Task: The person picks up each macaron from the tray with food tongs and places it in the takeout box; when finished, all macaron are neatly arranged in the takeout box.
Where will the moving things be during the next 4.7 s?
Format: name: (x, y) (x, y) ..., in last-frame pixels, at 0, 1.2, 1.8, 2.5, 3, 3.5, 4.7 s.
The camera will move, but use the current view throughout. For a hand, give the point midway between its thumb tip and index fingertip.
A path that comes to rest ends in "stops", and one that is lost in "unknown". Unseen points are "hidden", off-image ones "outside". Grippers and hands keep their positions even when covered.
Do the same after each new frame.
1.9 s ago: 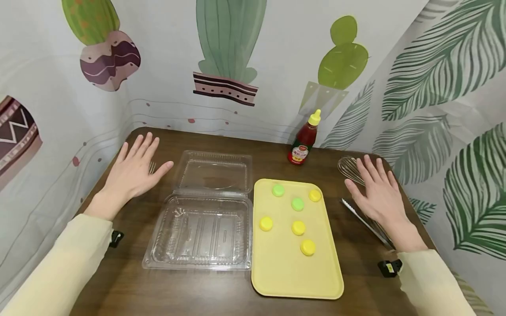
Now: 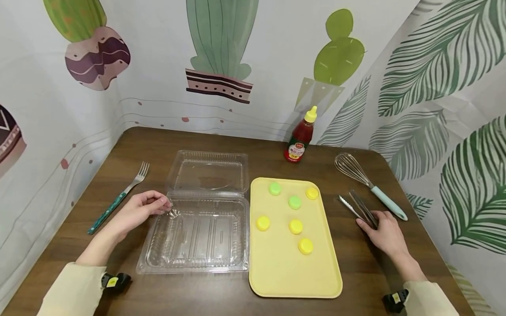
metal food tongs: (364, 217) (366, 203) (351, 193) (337, 199) (333, 199) (332, 199) (303, 187)
yellow macaron: (311, 193) (311, 193) (311, 193) (311, 193) (311, 193) (312, 192) (279, 183)
right hand: (367, 218) (370, 207) (359, 197) (341, 201) (339, 202) (338, 202) (308, 192)

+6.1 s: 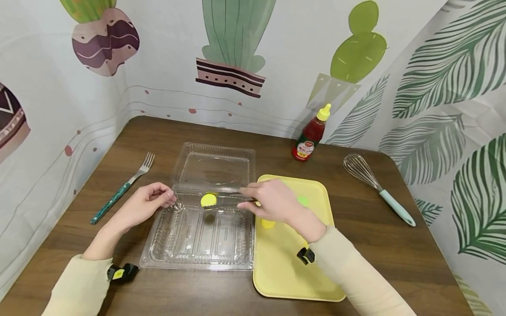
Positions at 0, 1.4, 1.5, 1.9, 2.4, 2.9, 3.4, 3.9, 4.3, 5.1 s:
metal food tongs: (237, 198) (212, 213) (212, 212) (212, 213) (219, 206) (239, 199) (270, 184) (297, 184) (302, 189) (303, 192)
yellow macaron: (209, 201) (188, 216) stops
right hand: (239, 200) (216, 215) (216, 215) (215, 214) (222, 208) (243, 200) (276, 187) (299, 189) (305, 193) (307, 197)

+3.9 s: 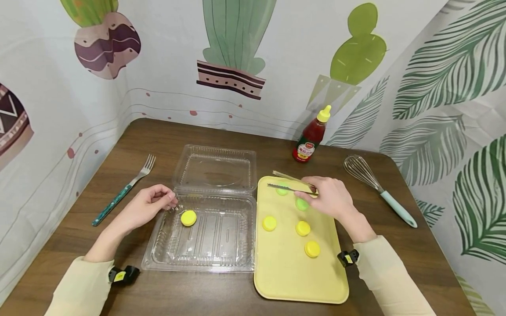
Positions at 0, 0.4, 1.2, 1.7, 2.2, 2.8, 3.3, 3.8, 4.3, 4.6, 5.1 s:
metal food tongs: (297, 185) (303, 190) (304, 193) (304, 193) (305, 192) (301, 185) (290, 184) (274, 188) (253, 197) (243, 206) (227, 217)
green macaron: (282, 189) (282, 189) (282, 187) (283, 187) (283, 186) (277, 179) (265, 179) (247, 185) (225, 196) (216, 208) (200, 222)
right hand: (299, 190) (306, 194) (307, 198) (308, 197) (309, 197) (305, 189) (294, 188) (277, 191) (257, 200) (248, 208) (232, 220)

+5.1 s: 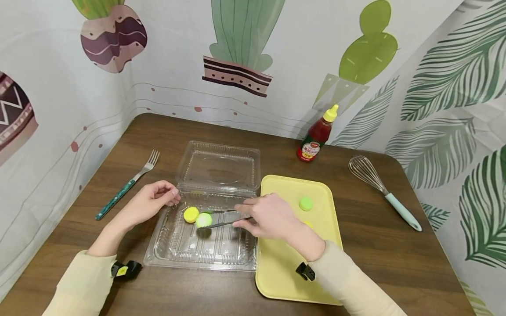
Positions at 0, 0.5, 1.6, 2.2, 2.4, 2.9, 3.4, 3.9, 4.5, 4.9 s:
metal food tongs: (231, 216) (221, 228) (212, 235) (212, 235) (213, 234) (226, 222) (248, 205) (281, 194) (306, 193) (318, 199)
green macaron: (204, 220) (193, 233) (186, 241) stops
right hand: (235, 219) (224, 229) (216, 235) (216, 235) (217, 234) (228, 222) (254, 208) (284, 198) (311, 200) (323, 206)

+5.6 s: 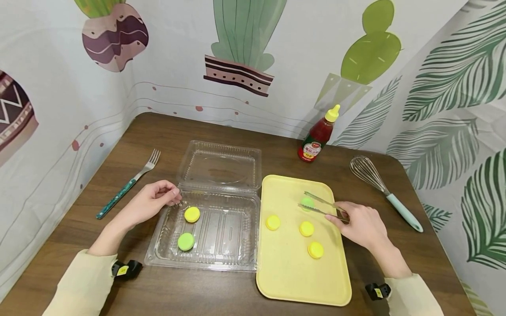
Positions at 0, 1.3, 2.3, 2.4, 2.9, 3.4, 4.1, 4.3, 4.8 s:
metal food tongs: (325, 207) (328, 210) (325, 204) (322, 202) (307, 196) (287, 194) (262, 200) (256, 203) (246, 209)
green macaron: (308, 203) (307, 202) (303, 196) (300, 194) (283, 189) (262, 189) (234, 198) (229, 204) (219, 211)
right hand: (332, 215) (334, 216) (331, 210) (328, 208) (312, 202) (293, 198) (265, 202) (259, 205) (249, 210)

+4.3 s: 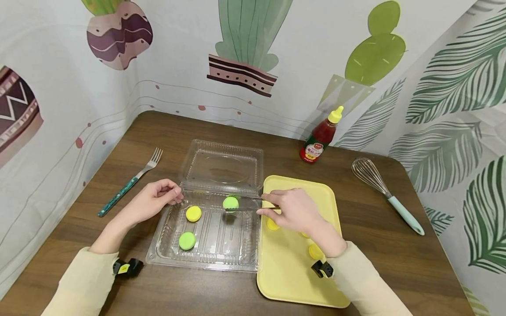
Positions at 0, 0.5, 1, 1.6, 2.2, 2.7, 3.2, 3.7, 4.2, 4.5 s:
metal food tongs: (258, 204) (248, 209) (242, 211) (239, 211) (239, 211) (239, 212) (239, 212) (242, 207) (258, 200) (275, 198)
green macaron: (231, 204) (221, 211) (218, 213) stops
right hand: (261, 206) (250, 210) (245, 211) (244, 215) (243, 214) (245, 215) (246, 216) (245, 211) (266, 203) (283, 202)

